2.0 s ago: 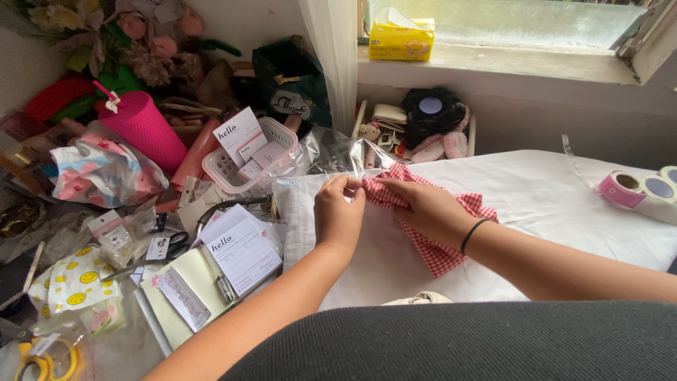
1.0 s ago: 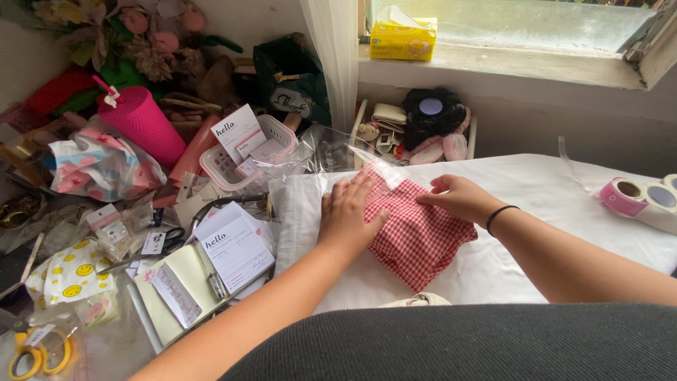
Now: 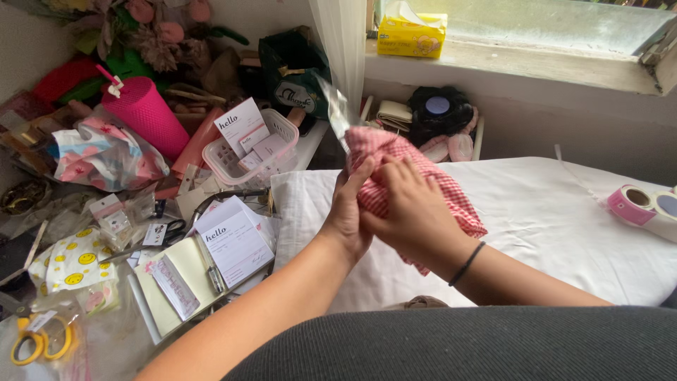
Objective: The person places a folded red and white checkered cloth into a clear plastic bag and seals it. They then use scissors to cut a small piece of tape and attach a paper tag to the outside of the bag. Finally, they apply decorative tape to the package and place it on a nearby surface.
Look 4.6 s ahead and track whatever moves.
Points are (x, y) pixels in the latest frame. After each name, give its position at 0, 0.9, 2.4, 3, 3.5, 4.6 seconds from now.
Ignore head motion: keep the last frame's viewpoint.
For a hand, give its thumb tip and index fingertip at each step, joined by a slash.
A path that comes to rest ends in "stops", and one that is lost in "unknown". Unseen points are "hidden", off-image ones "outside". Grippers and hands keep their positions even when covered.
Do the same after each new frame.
red and white checkered cloth: (413, 185) (392, 240) (393, 223) (388, 219) (375, 200) (376, 190)
clear plastic bag: (354, 132) (381, 171) (397, 193) (393, 193) (368, 180) (374, 184)
left hand: (368, 164)/(379, 160) (335, 201)/(343, 215) (342, 263)/(343, 241) (331, 225)/(321, 218) (335, 230)/(334, 230) (346, 231)/(327, 204)
right hand: (358, 209)/(377, 162) (417, 201)/(410, 199) (390, 278)/(363, 250) (373, 273)/(336, 243) (368, 248)/(333, 234) (409, 212)/(415, 222)

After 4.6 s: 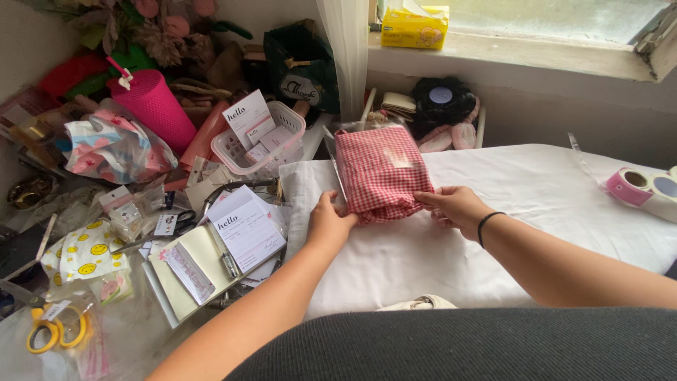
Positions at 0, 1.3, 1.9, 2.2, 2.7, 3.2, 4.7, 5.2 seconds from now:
red and white checkered cloth: (383, 175) (434, 174) (425, 170) (422, 174) (392, 180) (314, 194) (377, 196) (377, 196)
clear plastic bag: (381, 169) (430, 179) (424, 178) (420, 178) (390, 182) (316, 196) (381, 189) (381, 189)
left hand: (355, 215)/(334, 191) (419, 184)/(438, 172) (375, 197)/(380, 188) (366, 211)/(369, 207) (334, 210)/(337, 202) (314, 227)/(311, 198) (176, 225)/(153, 218) (168, 226)/(161, 217)
right hand: (416, 196)/(422, 205) (453, 230)/(444, 231) (462, 205)/(458, 199) (487, 221)/(474, 193) (430, 209)/(407, 180) (358, 191)/(372, 207) (285, 194)/(279, 176) (222, 204)/(214, 195)

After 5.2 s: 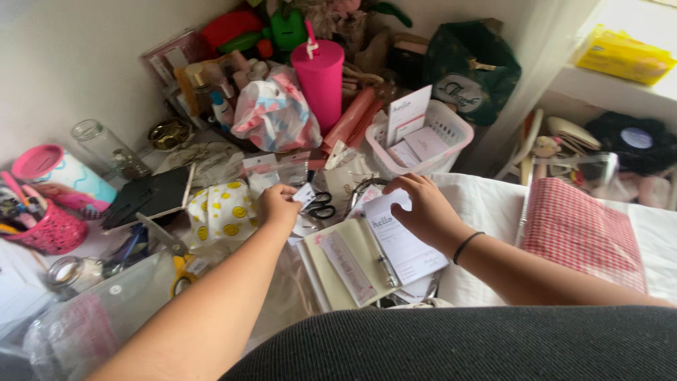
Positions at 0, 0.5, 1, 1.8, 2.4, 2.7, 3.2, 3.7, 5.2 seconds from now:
small white earring card: (304, 196) (293, 184) (286, 187) (354, 137) (554, 156) (623, 170) outside outside outside
black-handled scissors: (313, 208) (313, 208) (314, 212) (415, 196) (601, 251) (643, 273) outside outside outside
left hand: (300, 205)/(295, 194) (285, 184)/(286, 182) (278, 189)/(279, 187) (338, 129)/(340, 128) (521, 148)/(519, 146) (582, 158)/(575, 149) (636, 161)/(631, 146) outside outside
right hand: (394, 208)/(387, 196) (323, 207)/(312, 198) (321, 213)/(315, 206) (415, 215)/(414, 208) (630, 269)/(591, 247) (663, 302)/(619, 270) outside/(675, 282) outside outside

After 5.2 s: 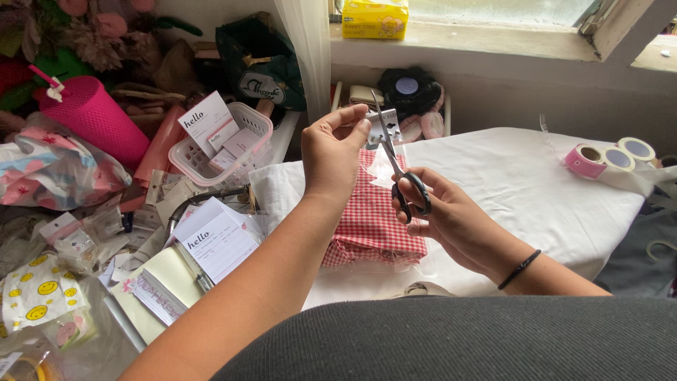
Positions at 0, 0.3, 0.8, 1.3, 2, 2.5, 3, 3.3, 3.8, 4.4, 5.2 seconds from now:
small white earring card: (381, 128) (385, 128) (383, 128) (385, 130) (396, 140) (423, 165) (453, 182) (458, 185) (456, 187) (449, 192) (446, 189)
black-handled scissors: (400, 175) (403, 174) (402, 176) (402, 177) (408, 177) (434, 196) (468, 199) (476, 200) (475, 202) (467, 209) (500, 185)
left hand: (368, 120)/(367, 110) (371, 121)/(367, 112) (364, 109)/(371, 127) (373, 114)/(375, 124) (387, 126)/(385, 136) (414, 153)/(411, 159) (445, 170)/(443, 177) (451, 173)/(447, 180) (450, 176)/(446, 183) (444, 180)/(438, 189) (437, 183)/(433, 180)
right hand: (406, 182)/(393, 187) (412, 183)/(391, 186) (403, 191)/(390, 188) (404, 190)/(390, 191) (416, 186)/(402, 196) (435, 209)/(424, 212) (469, 205)/(461, 216) (475, 210)/(471, 220) (476, 211)/(470, 220) (467, 223)/(459, 227) (507, 201)/(508, 192)

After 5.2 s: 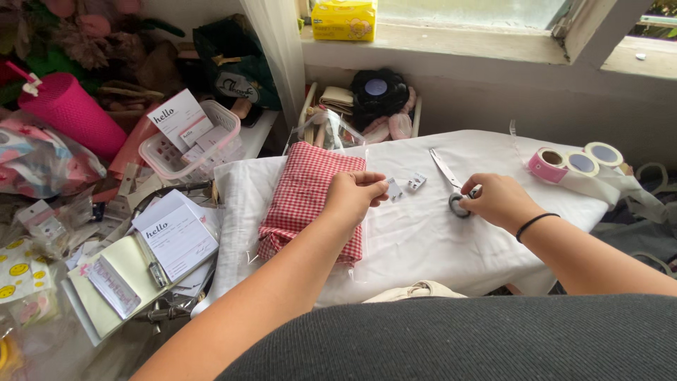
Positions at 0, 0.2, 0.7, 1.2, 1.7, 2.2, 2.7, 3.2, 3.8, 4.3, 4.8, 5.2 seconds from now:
small white earring card: (394, 189) (392, 193) (365, 208) (379, 206) stops
black-handled scissors: (455, 187) (451, 199) (410, 190) stops
white card with pink drawing: hidden hidden hidden hidden hidden hidden hidden hidden hidden hidden (179, 128) (217, 148)
left hand: (386, 183)/(385, 181) (383, 186)/(384, 185) (364, 197)/(362, 197) (295, 187)/(293, 178) (267, 193)/(269, 187) (204, 241)/(201, 225) (158, 239)/(157, 226) (166, 167)/(179, 159) (208, 163)/(214, 144) (213, 154)/(213, 154) (167, 128)/(167, 132) (200, 148)/(207, 158)
right hand: (461, 203)/(465, 194) (463, 210)/(465, 204) (369, 197)/(366, 193) (381, 198)/(379, 196) (381, 203)/(380, 198) (305, 175)/(302, 156) (216, 208)/(205, 194) (206, 178)/(201, 165) (215, 172)/(210, 158) (217, 172)/(212, 160) (215, 157)/(222, 153) (219, 151)/(227, 154)

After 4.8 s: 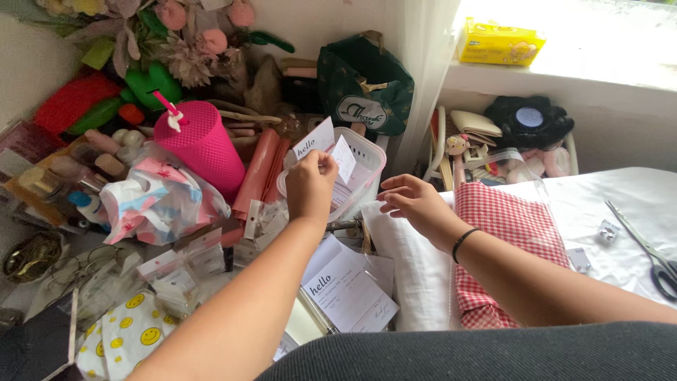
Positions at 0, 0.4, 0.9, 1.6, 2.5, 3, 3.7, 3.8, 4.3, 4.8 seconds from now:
white card with pink drawing: (343, 159) (385, 183) (391, 193) (395, 203) (395, 203) (408, 203) (411, 208) (410, 208) (431, 192) (464, 213)
white card with printed text: hidden hidden hidden hidden (354, 180) (387, 207) (389, 210) (387, 211) (408, 194) (449, 214)
peach card: hidden hidden hidden hidden hidden hidden (338, 185) (337, 186) (340, 183) (382, 220)
left hand: (331, 159)/(328, 163) (349, 178)/(351, 188) (335, 163)/(340, 162) (344, 203)/(331, 187) (328, 176)/(326, 170) (342, 195)/(326, 179) (328, 178)/(325, 165) (329, 176)/(324, 171) (327, 185)/(317, 171) (388, 241)/(368, 219)
right hand: (386, 195)/(383, 187) (392, 188)/(393, 190) (402, 193)/(399, 198) (407, 203)/(405, 209) (402, 192)/(391, 201) (411, 204)/(404, 209) (413, 208)/(405, 213) (411, 208)/(405, 213) (428, 204)/(427, 200) (471, 236)/(463, 227)

